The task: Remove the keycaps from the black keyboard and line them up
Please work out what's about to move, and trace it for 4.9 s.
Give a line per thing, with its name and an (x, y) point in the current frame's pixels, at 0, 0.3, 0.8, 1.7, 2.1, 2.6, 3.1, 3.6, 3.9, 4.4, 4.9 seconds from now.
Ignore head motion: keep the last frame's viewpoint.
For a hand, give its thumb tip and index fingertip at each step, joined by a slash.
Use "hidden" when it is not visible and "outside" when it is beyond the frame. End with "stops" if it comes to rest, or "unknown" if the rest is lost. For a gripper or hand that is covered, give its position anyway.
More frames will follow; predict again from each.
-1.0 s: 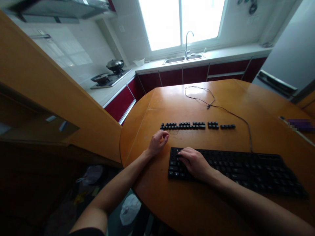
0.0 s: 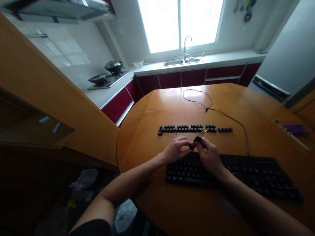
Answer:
black binder clip keycap puller: (198, 140) (197, 142) (196, 141) (197, 141) (198, 141) (198, 141) (197, 141) (196, 141) (185, 152) (181, 155) (193, 144)
black keycap: (191, 147) (191, 148) (178, 142) (161, 134) (161, 134) (161, 134) (160, 133) (161, 133) (162, 133) stops
black keycap: hidden hidden hidden hidden hidden hidden hidden hidden hidden (181, 165) (186, 149)
left hand: (193, 152)/(193, 148) (190, 151)/(189, 147) (190, 152)/(193, 150) (165, 136)/(164, 133) (165, 135)/(165, 133) (164, 135)/(164, 132) (164, 135)/(164, 130) (164, 134)/(164, 128) (173, 137)/(175, 133) (177, 140)/(179, 139) (185, 151)/(186, 146)
right hand: (195, 143)/(193, 145) (194, 145)/(192, 146) (194, 144)/(194, 148) (195, 142)/(193, 148) (195, 143)/(194, 148) (195, 143)/(193, 148) (194, 143)/(193, 149) (194, 144)/(192, 149) (186, 154)/(186, 159) (182, 158)/(184, 164) (191, 146)/(188, 149)

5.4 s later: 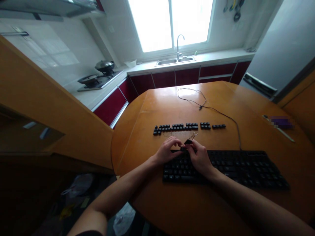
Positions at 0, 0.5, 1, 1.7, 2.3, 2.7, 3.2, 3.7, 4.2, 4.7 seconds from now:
black binder clip keycap puller: (188, 142) (189, 141) (189, 141) (190, 141) (190, 141) (190, 141) (190, 141) (187, 144) (180, 155) (181, 153)
black keycap: (183, 149) (183, 149) (183, 150) (161, 134) stops
left hand: (184, 151)/(183, 147) (182, 149)/(186, 147) (183, 150)/(184, 147) (164, 136)/(164, 133) (164, 136)/(163, 132) (163, 135)/(163, 132) (163, 134)/(163, 131) (164, 133)/(164, 129) (172, 140)/(175, 139) (176, 144)/(178, 145)
right hand: (187, 145)/(185, 147) (187, 143)/(185, 146) (188, 143)/(186, 148) (188, 143)/(186, 147) (187, 144)/(185, 148) (187, 144)/(185, 148) (187, 144)/(186, 149) (185, 147)/(184, 151) (182, 158)/(182, 164) (183, 154)/(185, 160)

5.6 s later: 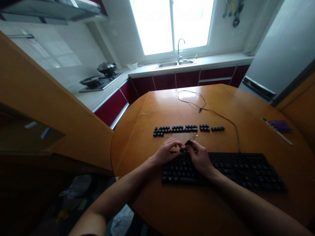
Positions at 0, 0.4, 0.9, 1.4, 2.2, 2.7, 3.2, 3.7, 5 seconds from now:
black binder clip keycap puller: (188, 143) (189, 142) (188, 143) (189, 142) (189, 142) (189, 143) (189, 143) (188, 143) (185, 150)
black keycap: (183, 149) (184, 152) (185, 153) (185, 153) (165, 135) (165, 136) (164, 135) (163, 134) hidden
left hand: (183, 153)/(183, 148) (182, 153)/(185, 150) (184, 156)/(185, 150) (184, 157)/(186, 150) (168, 137)/(168, 135) (166, 138)/(166, 135) (166, 138)/(165, 134) (166, 136)/(165, 132) (174, 142)/(175, 142)
right hand: (187, 145)/(184, 148) (187, 145)/(186, 148) (186, 146)/(185, 150) (186, 145)/(186, 149) (186, 144)/(185, 150) (186, 145)/(185, 151) (186, 146)/(185, 151) (186, 146)/(185, 151) (185, 154)/(188, 159)

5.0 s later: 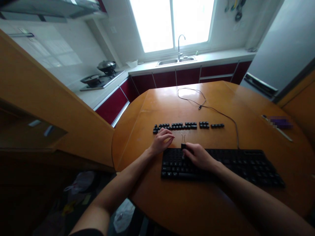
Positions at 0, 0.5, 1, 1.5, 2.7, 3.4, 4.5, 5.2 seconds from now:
black binder clip keycap puller: (184, 146) (198, 133) (194, 134) (193, 135) (193, 135) (193, 136) stops
black keycap: (183, 157) (190, 139) (187, 141) (187, 143) (188, 144) (184, 139) (166, 131) (167, 131)
left hand: (173, 138)/(175, 138) (191, 145)/(191, 140) (187, 143)/(188, 139) (187, 145)/(191, 142) (188, 146)/(191, 144) (185, 141)/(185, 138) (168, 133)/(168, 130) (179, 137)/(179, 139)
right hand: (184, 150)/(187, 155) (195, 135)/(192, 138) (192, 136)/(190, 140) (191, 137)/(191, 141) (191, 137)/(191, 141) (191, 138)/(192, 143) stops

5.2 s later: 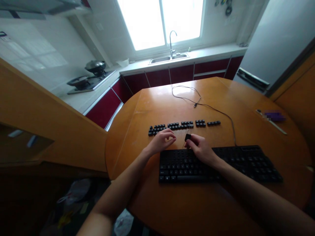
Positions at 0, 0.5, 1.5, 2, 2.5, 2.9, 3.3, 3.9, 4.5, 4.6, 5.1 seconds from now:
black binder clip keycap puller: (188, 137) (188, 156) (190, 138) stops
black keycap: hidden hidden (184, 146) (183, 146) (184, 145) (185, 145) (185, 145) (167, 132) stops
left hand: (176, 139)/(176, 140) (180, 145)/(181, 146) (184, 149)/(184, 143) (183, 147)/(184, 141) (184, 148)/(187, 144) (184, 148)/(187, 144) (185, 149)/(187, 145) (169, 134)/(169, 132) stops
right hand: (187, 140)/(187, 145) (188, 161)/(190, 164) (188, 140)/(186, 143) (187, 141)/(185, 142) (187, 140)/(186, 141) (187, 140)/(186, 142) stops

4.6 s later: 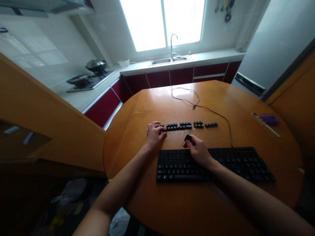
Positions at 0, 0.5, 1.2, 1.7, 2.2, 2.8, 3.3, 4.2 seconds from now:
black binder clip keycap puller: (188, 138) (188, 138) (188, 138) (188, 138) (187, 138) (187, 139) (188, 148) hidden
left hand: (166, 133)/(166, 131) (167, 133)/(167, 130) (166, 134)/(166, 132) (163, 134)/(163, 127) (163, 134)/(163, 127) (166, 134)/(165, 127) (177, 139)/(178, 138) (182, 149)/(183, 149)
right hand: (185, 141)/(185, 145) (185, 141)/(184, 145) (185, 141)/(184, 145) (185, 141)/(184, 145) (185, 141)/(184, 145) (184, 142)/(184, 145) (188, 152)/(192, 157) unknown

